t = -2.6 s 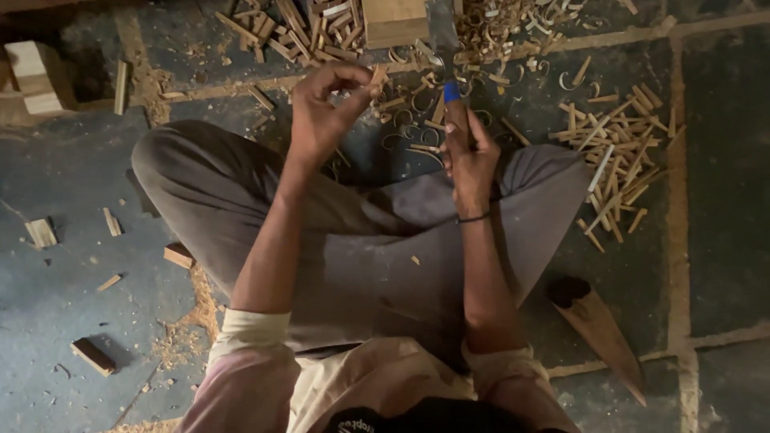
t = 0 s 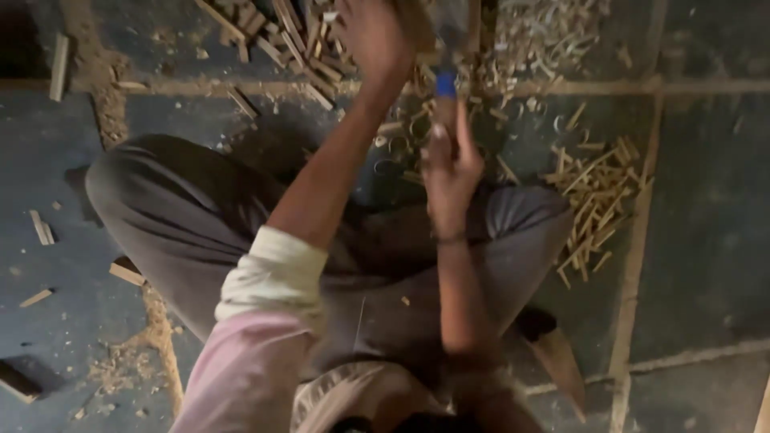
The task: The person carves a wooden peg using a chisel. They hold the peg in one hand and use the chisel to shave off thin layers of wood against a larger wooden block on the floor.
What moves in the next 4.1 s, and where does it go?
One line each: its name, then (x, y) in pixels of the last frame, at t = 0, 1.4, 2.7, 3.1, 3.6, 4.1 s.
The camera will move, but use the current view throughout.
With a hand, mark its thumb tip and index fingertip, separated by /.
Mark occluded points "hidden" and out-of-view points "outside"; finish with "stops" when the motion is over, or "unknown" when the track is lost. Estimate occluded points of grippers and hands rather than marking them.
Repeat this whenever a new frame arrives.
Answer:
chisel with blue-banded wooden handle: (445, 84) (437, 124) (489, 130) (470, 132) (493, 138) (451, 125)
small tapered wooden peg: hidden hidden hidden hidden (460, 296) (369, 319)
left hand: outside outside (419, 8)/(412, 13) (465, 86)/(477, 75) (458, 285)/(475, 262) (364, 314)/(369, 302)
right hand: (438, 127)/(461, 95) (435, 162)/(449, 131) (483, 167)/(497, 139) (462, 172)/(490, 143) (476, 171)/(509, 150) (446, 164)/(471, 139)

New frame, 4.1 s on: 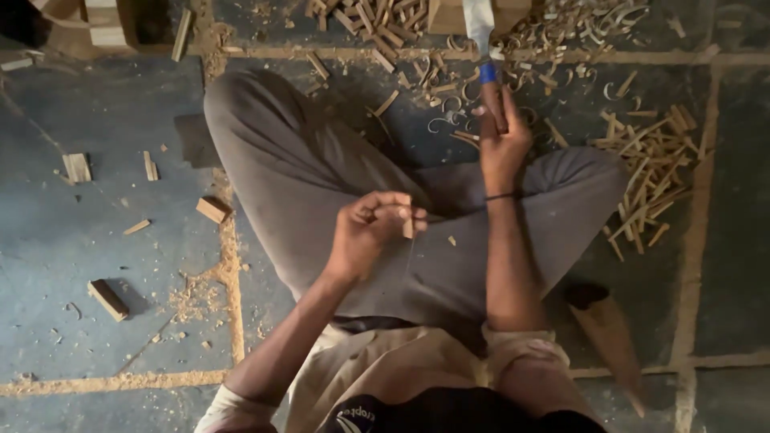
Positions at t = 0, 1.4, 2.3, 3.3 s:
chisel with blue-banded wooden handle: (487, 73) (503, 53) (515, 26) (528, 55)
small tapered wooden peg: (408, 218) (342, 218) (482, 78) outside
left hand: (404, 211)/(409, 203) (341, 228)/(334, 219) (473, 88)/(478, 81) outside
right hand: (483, 109)/(505, 88) (485, 87)/(504, 69) (520, 65)/(531, 47) (529, 93)/(535, 77)

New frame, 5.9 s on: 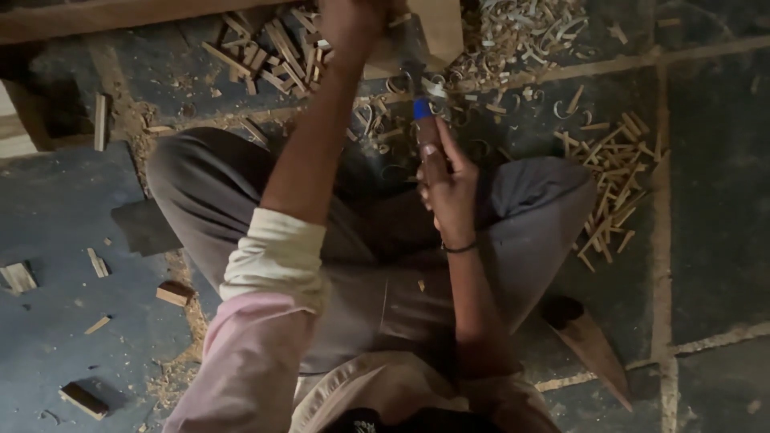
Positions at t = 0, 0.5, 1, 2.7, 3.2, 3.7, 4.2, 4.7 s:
chisel with blue-banded wooden handle: (421, 109) (415, 107) (401, 97) (419, 126) (412, 93) (411, 107) (409, 111) (406, 85)
right hand: (426, 149)/(437, 119) (421, 139)/(430, 111) (403, 132)/(414, 101) (424, 164)/(433, 134) (413, 132)/(427, 104) (414, 144)/(426, 114) (411, 148)/(422, 116) (411, 125)/(423, 90)

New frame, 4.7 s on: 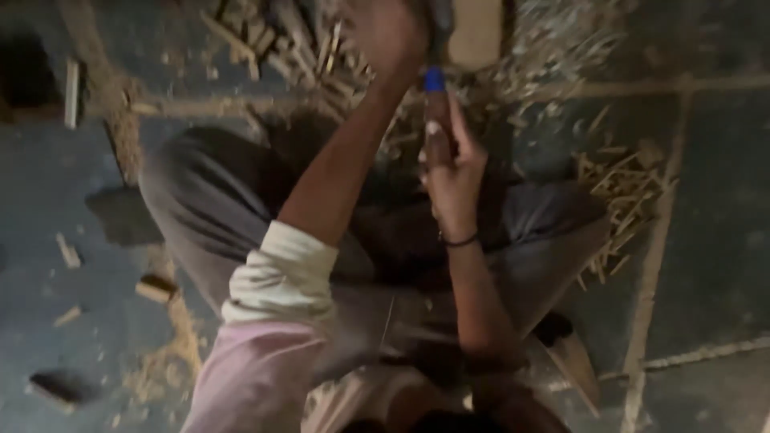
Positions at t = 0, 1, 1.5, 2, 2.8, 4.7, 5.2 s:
chisel with blue-banded wooden handle: (434, 81) (440, 96) (449, 107) (446, 121) (409, 88) (422, 71) (452, 81)
small tapered wooden peg: hidden (467, 231) (520, 233) (562, 235) (604, 233) hidden hidden
right hand: (436, 126)/(452, 88) (444, 134)/(462, 103) (442, 154)/(459, 125) (450, 190)/(433, 158) (402, 130)/(423, 96) (427, 117)/(434, 85) (457, 124)/(460, 97)

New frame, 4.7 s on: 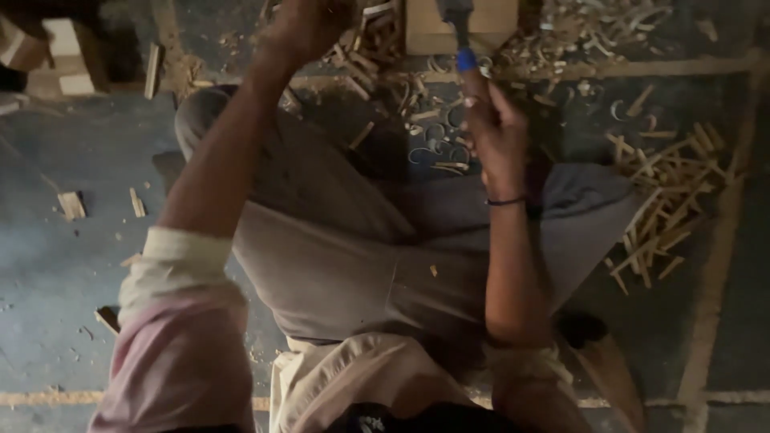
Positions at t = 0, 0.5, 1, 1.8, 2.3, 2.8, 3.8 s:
chisel with blue-banded wooden handle: (466, 60) (494, 67) (512, 74) (461, 116) (461, 99) (447, 68) (503, 98)
thin wooden peg: hidden (441, 4) hidden hidden hidden hidden outside
right hand: (469, 100)/(477, 74) (497, 104)/(502, 84) (513, 114)/(519, 92) (460, 155)/(475, 123) (459, 136)/(473, 107) (450, 108)/(465, 73) (495, 136)/(512, 110)

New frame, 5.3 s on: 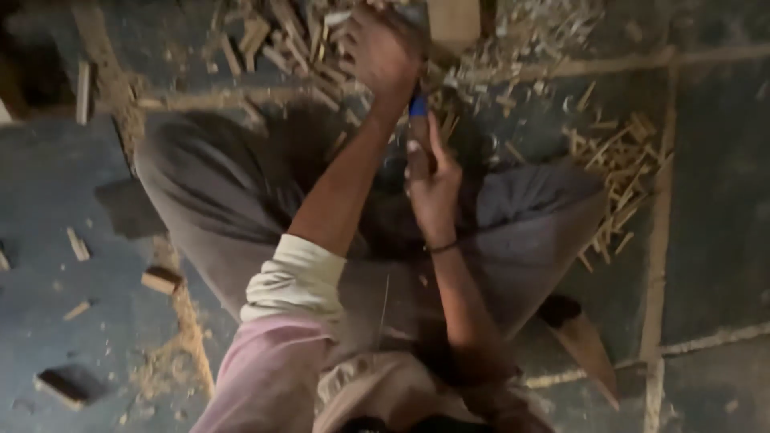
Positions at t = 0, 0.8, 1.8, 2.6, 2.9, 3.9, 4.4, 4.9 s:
chisel with blue-banded wooden handle: (417, 106) (463, 106) (436, 142) (425, 125) (423, 82) (452, 141) (417, 151) (414, 143)
thin wooden peg: hidden (410, 17) (402, 22) (405, 1) outside outside outside (409, 11)
left hand: (392, 3)/(365, 4) (385, 24)/(353, 4) (405, 21)/(375, 29) (384, 13)/(363, 10) outside (397, 12)/(376, 18) (395, 9)/(377, 19) (405, 39)/(377, 37)
right hand: (412, 140)/(429, 109) (459, 151)/(478, 125) (438, 182)/(448, 153) (424, 158)/(432, 131) (425, 118)/(436, 86) (452, 183)/(459, 152) (420, 188)/(429, 158) (412, 182)/(422, 150)

